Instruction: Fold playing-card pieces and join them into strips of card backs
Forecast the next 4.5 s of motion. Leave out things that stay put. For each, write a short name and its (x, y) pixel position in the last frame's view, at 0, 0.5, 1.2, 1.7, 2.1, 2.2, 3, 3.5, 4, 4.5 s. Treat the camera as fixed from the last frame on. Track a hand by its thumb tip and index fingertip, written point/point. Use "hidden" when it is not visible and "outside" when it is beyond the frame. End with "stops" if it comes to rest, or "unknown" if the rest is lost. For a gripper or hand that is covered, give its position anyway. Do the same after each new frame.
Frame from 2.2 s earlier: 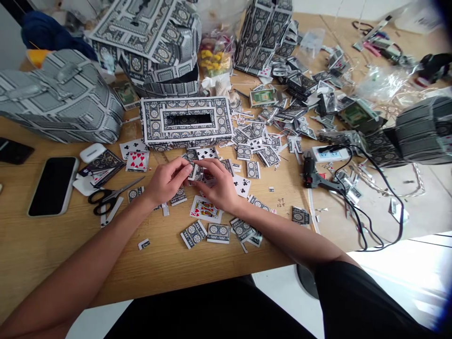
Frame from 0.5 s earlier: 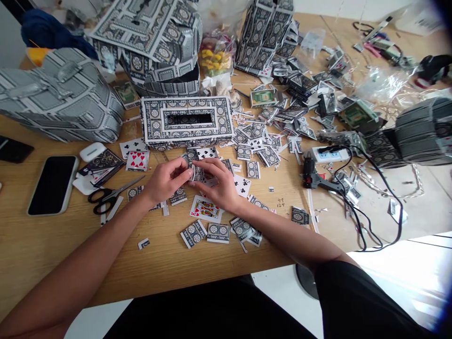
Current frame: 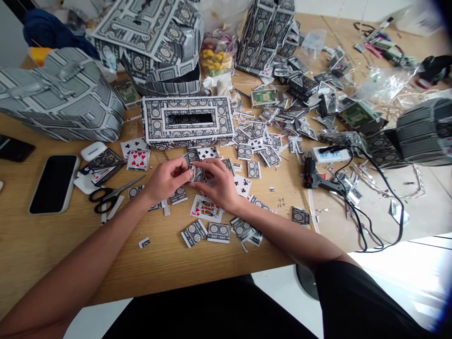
right hand: (191, 184)/(192, 165) (191, 184)/(190, 166) (193, 181)/(192, 162) (193, 182)/(190, 165) (195, 179)/(195, 161) (198, 176)/(197, 165) (197, 171)/(199, 160) (195, 170)/(199, 156) (194, 172)/(198, 151) (194, 170)/(198, 151)

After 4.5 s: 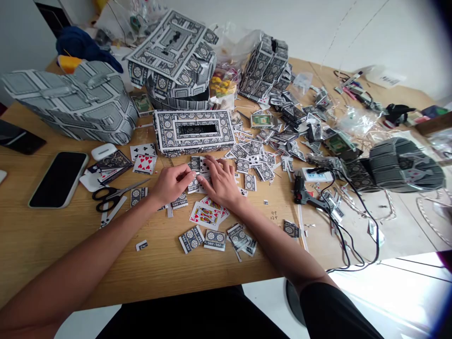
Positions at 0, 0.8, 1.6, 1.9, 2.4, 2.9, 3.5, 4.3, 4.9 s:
right hand: (197, 177)/(202, 160) (207, 157)/(212, 159) (206, 158)/(207, 159) (203, 162)/(205, 158) (208, 160)/(206, 161) (212, 158)/(208, 154) (210, 157)/(206, 157) (207, 156)/(204, 157) (205, 157)/(203, 160)

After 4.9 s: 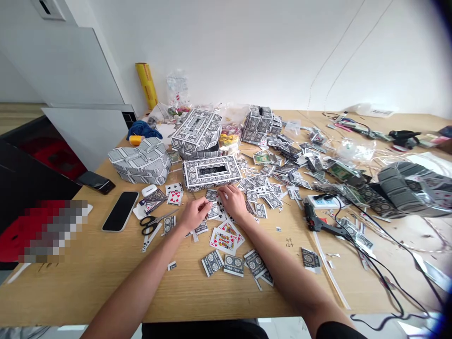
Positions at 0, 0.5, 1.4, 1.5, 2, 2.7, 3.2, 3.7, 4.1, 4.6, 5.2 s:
folded card-back piece: (213, 210) (213, 210) (203, 196) (202, 195) (200, 200) (197, 196) (198, 194) (200, 197) (201, 199) (200, 200) (202, 204)
left hand: (212, 203)/(207, 212) (213, 203)/(207, 212) (201, 198)/(200, 200) (199, 197)/(199, 198) (198, 195)/(200, 197) (201, 198)/(195, 204) (201, 197)/(197, 201) (203, 199)/(199, 204) (204, 199)/(198, 206) (205, 202)/(200, 204) (205, 205)/(203, 207)
right hand: (219, 191)/(218, 193) (219, 192)/(216, 193) (219, 193)/(216, 194) (215, 197)/(213, 197) (208, 202)/(208, 198) (209, 202)/(208, 190) (219, 187)/(212, 196) (211, 196)/(214, 204) (206, 203)/(210, 201) stops

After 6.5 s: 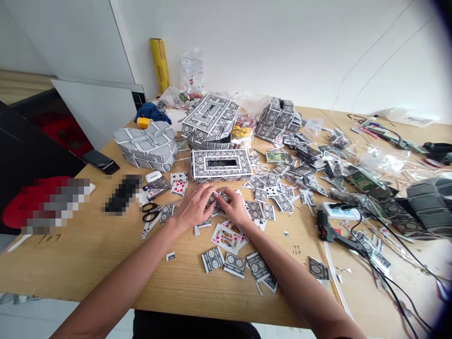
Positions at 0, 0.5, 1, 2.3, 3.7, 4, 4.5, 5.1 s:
folded card-back piece: (224, 197) (224, 197) (222, 198) (220, 200) (219, 197) (217, 194) (214, 194) (217, 199)
left hand: (213, 202)/(218, 187) (212, 206)/(217, 190) (216, 212)/(215, 193) (212, 213)/(217, 195) (211, 206)/(212, 192) (211, 204)/(209, 189) (210, 203)/(209, 189) (212, 207)/(212, 192)
right hand: (215, 194)/(214, 195) (214, 194)/(214, 192) (212, 196)/(218, 194) (212, 199)/(220, 195) (223, 189)/(219, 189) (232, 185)/(231, 185) (235, 189)/(235, 189) (224, 200)/(222, 194)

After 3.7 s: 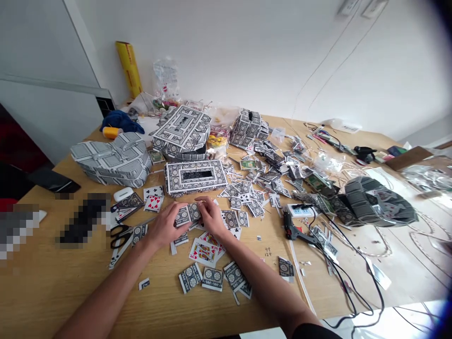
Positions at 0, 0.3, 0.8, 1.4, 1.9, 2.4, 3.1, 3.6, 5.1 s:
red hearts face card: (204, 252) (204, 252) (204, 252) (204, 252) (204, 252) (204, 252) (196, 230) (202, 207) (201, 210)
right hand: (198, 202)/(195, 202) (207, 199)/(206, 197) (210, 201)/(210, 201) (199, 213)/(198, 207) (200, 207)/(199, 202) (206, 242)/(199, 230) (198, 230)/(202, 228) (202, 205)/(202, 202) (199, 213)/(198, 206)

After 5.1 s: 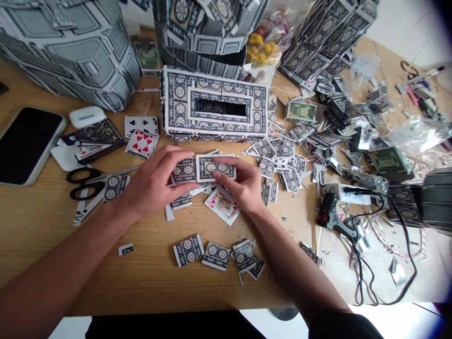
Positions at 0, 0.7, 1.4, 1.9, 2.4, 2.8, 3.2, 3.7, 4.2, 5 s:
folded card-back piece: (184, 170) (184, 171) (186, 177) (187, 180) (184, 171) (193, 164) (193, 165) (188, 167) (176, 160) (179, 164)
red hearts face card: (215, 169) (215, 168) (212, 176) (210, 178) (210, 169) (215, 164) (214, 165) (214, 166) (218, 163) (212, 170)
left hand: (194, 182)/(197, 154) (195, 183)/(198, 156) (197, 189)/(201, 162) (200, 191)/(203, 164) (192, 176)/(187, 166) (180, 170)/(183, 150) (182, 172)/(185, 153) (189, 176)/(187, 158) (180, 163)/(175, 155) (184, 169)/(176, 162)
right hand: (212, 174)/(211, 161) (210, 175)/(210, 162) (206, 181)/(205, 169) (202, 186)/(202, 171) (208, 173)/(210, 180) (215, 165)/(216, 172) (214, 167)/(217, 168) (216, 166)/(223, 165) (222, 162)/(231, 161) (216, 170)/(217, 157)

